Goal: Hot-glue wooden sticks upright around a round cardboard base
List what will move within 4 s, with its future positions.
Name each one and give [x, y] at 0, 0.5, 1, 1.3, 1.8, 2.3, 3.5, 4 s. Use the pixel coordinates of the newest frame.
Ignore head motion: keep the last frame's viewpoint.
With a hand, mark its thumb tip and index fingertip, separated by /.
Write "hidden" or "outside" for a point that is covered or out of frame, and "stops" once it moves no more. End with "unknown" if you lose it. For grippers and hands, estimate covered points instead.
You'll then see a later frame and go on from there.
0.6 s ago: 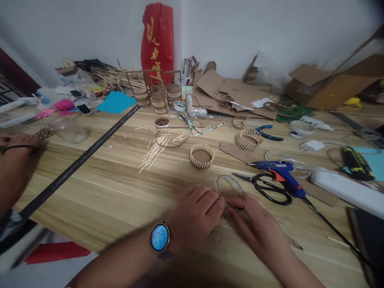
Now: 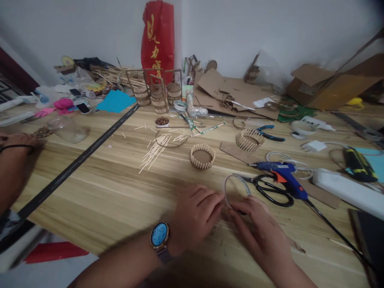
long flat cardboard strip: [247, 223] [248, 227] [248, 225] [236, 228] [229, 224] [235, 229] [223, 204] [223, 204]
thin roll of double-sided tape: [238, 191] [241, 191] [241, 223] [241, 248] [238, 251] [260, 278] [227, 230] [217, 222]
left hand: [221, 203]/[226, 196] [228, 214]/[227, 220] [208, 239]/[209, 220] [205, 247]/[204, 225] [187, 208]/[191, 208] [186, 215]/[195, 217] [181, 208]/[182, 210] [177, 210]/[179, 211]

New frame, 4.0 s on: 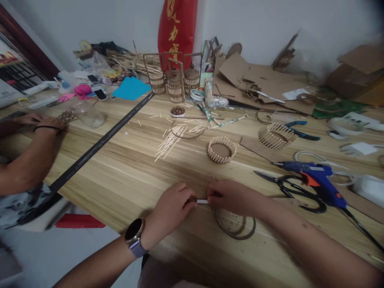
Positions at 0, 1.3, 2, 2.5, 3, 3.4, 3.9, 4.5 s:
long flat cardboard strip: [243, 202] [243, 201] [244, 201] [244, 202] [242, 201] [249, 204] stops
thin roll of double-sided tape: [235, 219] [234, 217] [234, 217] [240, 219] [263, 221] [314, 227] [321, 220] [314, 220]
left hand: [192, 201]/[194, 203] [194, 202]/[196, 206] [202, 216]/[203, 216] [202, 218]/[204, 220] stops
right hand: [212, 200]/[212, 206] [210, 200]/[211, 206] [210, 200]/[211, 206] [214, 199]/[224, 212] [232, 200]/[240, 207] [267, 205]/[284, 209] [276, 200]/[286, 208] [274, 199]/[278, 207]

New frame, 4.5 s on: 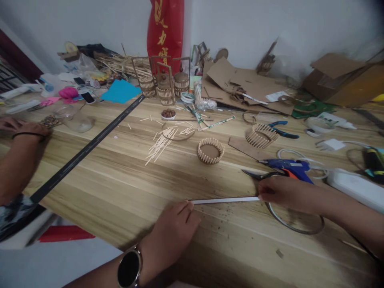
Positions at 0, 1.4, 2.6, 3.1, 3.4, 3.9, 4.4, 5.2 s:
long flat cardboard strip: [239, 200] [237, 200] [229, 203] [211, 208] [207, 207] [210, 207] [213, 207] [203, 201]
thin roll of double-sided tape: [294, 213] [291, 210] [280, 219] [264, 226] [268, 231] [269, 221] [269, 212] [269, 201]
left hand: [194, 218]/[195, 221] [235, 234]/[230, 229] [195, 222]/[189, 195] [226, 206]/[221, 212] [221, 204]/[219, 214] [215, 205]/[220, 213] [217, 205]/[222, 213] [212, 198]/[210, 197]
right hand: [260, 195]/[264, 202] [260, 196]/[263, 202] [248, 198]/[254, 207] [234, 203]/[242, 217] [237, 206]/[243, 221] [245, 209]/[256, 216] unknown

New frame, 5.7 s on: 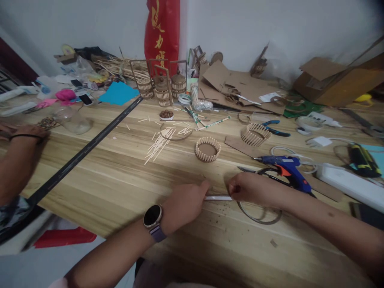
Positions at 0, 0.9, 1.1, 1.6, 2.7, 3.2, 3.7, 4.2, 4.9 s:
long flat cardboard strip: [195, 198] [196, 199] [195, 199] [195, 199] [191, 200] [192, 200] [187, 199] [182, 195] [183, 190]
thin roll of double-sided tape: [259, 206] [259, 202] [259, 200] [258, 198] [266, 205] [268, 209] [264, 201] [259, 198] [242, 192]
left hand: [201, 195]/[204, 196] [203, 196]/[207, 199] [204, 197]/[208, 199] [203, 197]/[211, 200] [223, 211]/[223, 208] [226, 209]/[229, 204] [229, 193]/[226, 192] [226, 196]/[229, 197] [225, 197]/[226, 201]
right hand: [237, 196]/[233, 201] [237, 197]/[234, 198] [238, 197]/[234, 197] [235, 196]/[228, 193] [243, 194]/[244, 201] [246, 195]/[245, 202] [246, 192]/[246, 199] [244, 192]/[241, 201] [243, 201]/[243, 201]

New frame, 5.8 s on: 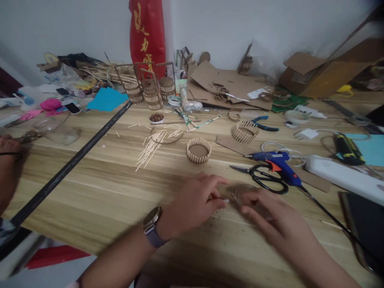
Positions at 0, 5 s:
long flat cardboard strip: [180, 200] [207, 145]
thin roll of double-sided tape: [247, 197] [255, 200]
smartphone: [364, 229] [353, 196]
left hand: [228, 204]/[230, 186] [221, 207]/[234, 198]
right hand: [240, 206]/[239, 205] [376, 200]/outside

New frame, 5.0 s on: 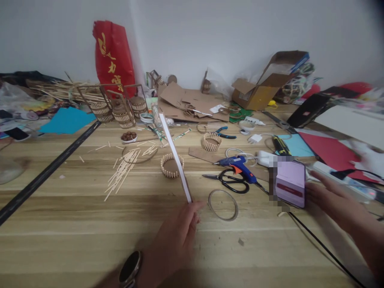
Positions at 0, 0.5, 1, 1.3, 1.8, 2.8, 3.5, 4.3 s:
long flat cardboard strip: [176, 160] [181, 157] [182, 158] [182, 157] [181, 156] [180, 156] [173, 157] [159, 169]
left hand: [193, 219]/[204, 207] [192, 217]/[201, 203] [192, 217]/[202, 202] [193, 217]/[202, 203] [191, 216]/[199, 202] [190, 215]/[197, 198] [186, 209]/[190, 187] [182, 204]/[167, 171]
right hand: [300, 184]/[304, 170] [304, 178]/[302, 168] [301, 178]/[293, 172] [300, 180]/[291, 174] [298, 181]/[297, 170] [299, 179]/[300, 172] [240, 185]/[224, 174] unknown

